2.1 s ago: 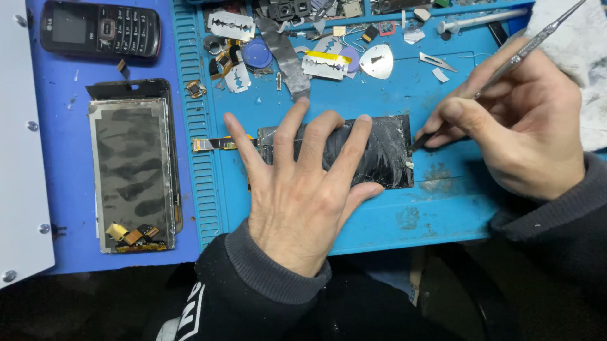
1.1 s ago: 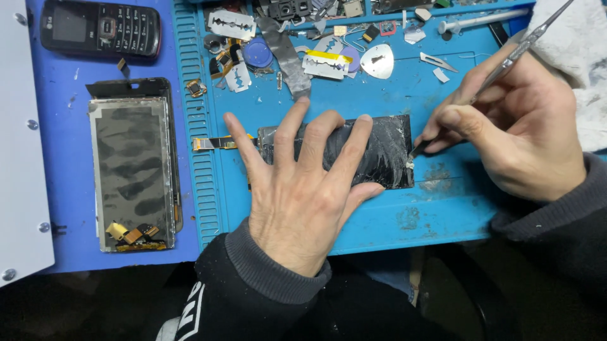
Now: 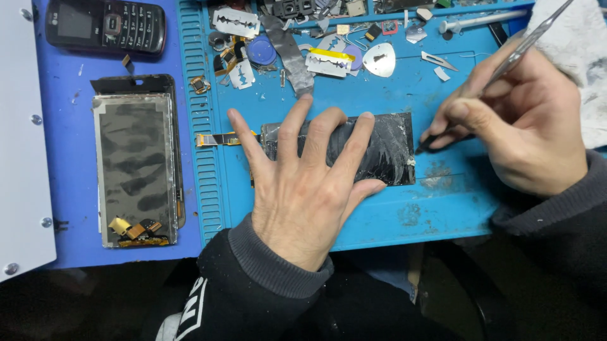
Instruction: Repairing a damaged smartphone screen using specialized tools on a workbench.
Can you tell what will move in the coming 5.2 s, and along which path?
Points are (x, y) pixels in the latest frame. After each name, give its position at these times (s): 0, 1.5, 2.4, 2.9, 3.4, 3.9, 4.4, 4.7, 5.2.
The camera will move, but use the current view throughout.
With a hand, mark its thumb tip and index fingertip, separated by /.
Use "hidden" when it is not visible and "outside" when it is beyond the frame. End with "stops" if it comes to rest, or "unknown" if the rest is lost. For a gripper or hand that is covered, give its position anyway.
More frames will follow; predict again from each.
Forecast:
metal scalpel-style scraping tool: (501, 70) (493, 81) (487, 79) (498, 75) (498, 74) (504, 69) (497, 77) (527, 56) (602, 95)
right hand: (451, 107)/(474, 86) (447, 113)/(469, 89) (445, 122)/(460, 99) (450, 109)/(470, 88) (448, 111)/(469, 89) (453, 101)/(474, 80) (446, 111)/(468, 86) (460, 106)/(475, 90) (508, 118)/(522, 108)

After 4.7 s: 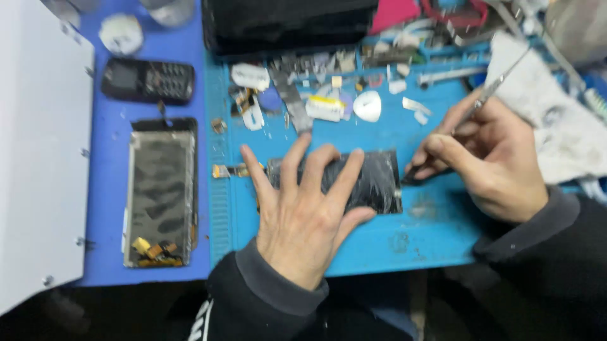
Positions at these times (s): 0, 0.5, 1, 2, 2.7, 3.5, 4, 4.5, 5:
metal scalpel-style scraping tool: (476, 106) (539, 134) (450, 225) (526, 123) (480, 53) (451, 120) (443, 123) stops
left hand: (372, 214)/(359, 154) (378, 208)/(360, 151) (362, 183)/(345, 128) (366, 180)/(350, 123) (360, 183)/(348, 124) (365, 213)/(351, 154) (366, 205)/(350, 148) stops
right hand: (431, 144)/(442, 131) (472, 153)/(481, 145) (434, 237)/(441, 237) (472, 156)/(470, 129) (443, 83)/(444, 70) (436, 126)/(449, 107) (430, 126)/(441, 110) (430, 127)/(442, 111) (427, 132)/(440, 115)

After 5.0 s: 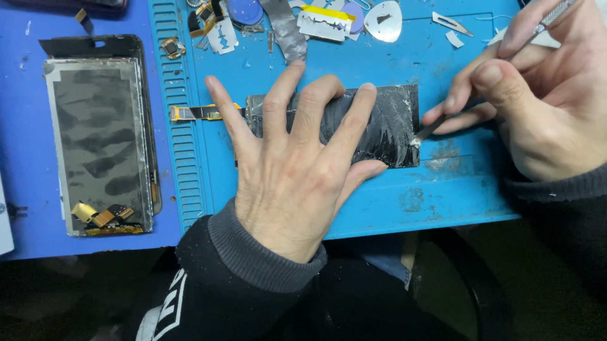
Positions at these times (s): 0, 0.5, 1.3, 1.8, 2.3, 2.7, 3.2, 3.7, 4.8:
right hand: (486, 63)/(513, 36) (494, 51)/(518, 26) (494, 55)/(518, 24) (491, 55)/(517, 22) (483, 66)/(511, 35) (497, 50)/(517, 20) (485, 63)/(511, 30) (486, 63)/(506, 34) (479, 61)/(502, 40)

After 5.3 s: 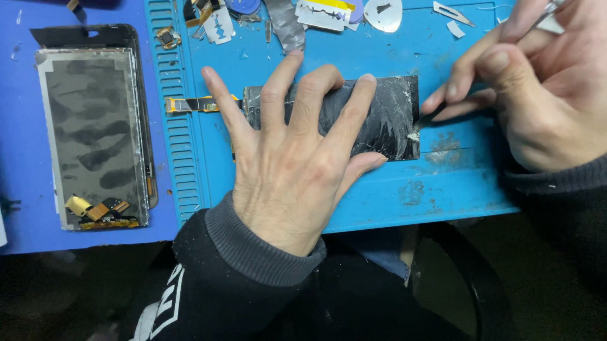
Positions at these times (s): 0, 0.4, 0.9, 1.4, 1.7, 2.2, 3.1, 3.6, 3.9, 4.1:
right hand: (491, 45)/(513, 23) (485, 48)/(508, 22) (492, 45)/(515, 24) (500, 35)/(523, 13) (494, 42)/(523, 16) (481, 59)/(513, 30) (483, 58)/(517, 27) (480, 64)/(515, 36) (482, 58)/(517, 26) (486, 52)/(517, 23)

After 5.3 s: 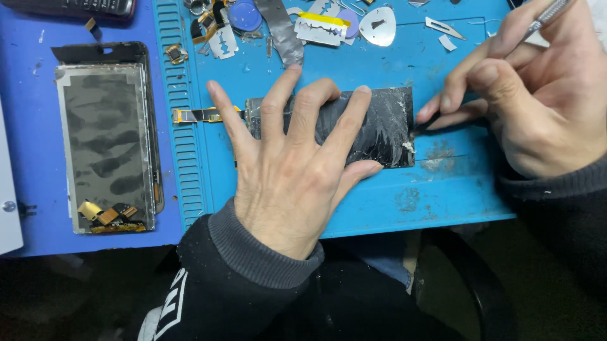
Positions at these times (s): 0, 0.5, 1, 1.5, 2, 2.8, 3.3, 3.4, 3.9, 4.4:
metal scalpel-style scraping tool: (509, 53) (498, 59) (501, 57) (550, 77) (523, 70) (490, 60) (481, 68) stops
left hand: (378, 168)/(364, 94) (378, 167)/(365, 93) (378, 166)/(365, 92) (377, 166)/(364, 94) (380, 166)/(365, 95) (385, 161)/(377, 88) stops
right hand: (478, 66)/(506, 37) (467, 76)/(496, 48) (469, 68)/(501, 39) (514, 88)/(539, 59) (484, 83)/(539, 33) (460, 75)/(483, 50) (448, 94)/(470, 74) (455, 84)/(478, 66) (451, 94)/(469, 72) (452, 90)/(470, 68)

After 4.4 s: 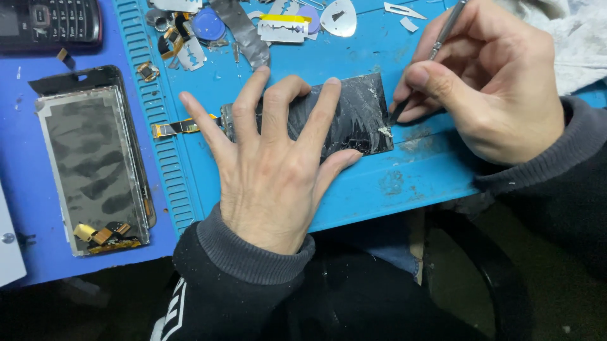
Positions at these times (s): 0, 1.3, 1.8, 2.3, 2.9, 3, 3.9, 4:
right hand: (411, 75)/(425, 51) (409, 85)/(425, 65) (409, 82)/(424, 56) (410, 78)/(428, 51) (409, 80)/(426, 52) (410, 86)/(425, 61) (410, 85)/(425, 63) (413, 81)/(429, 55)

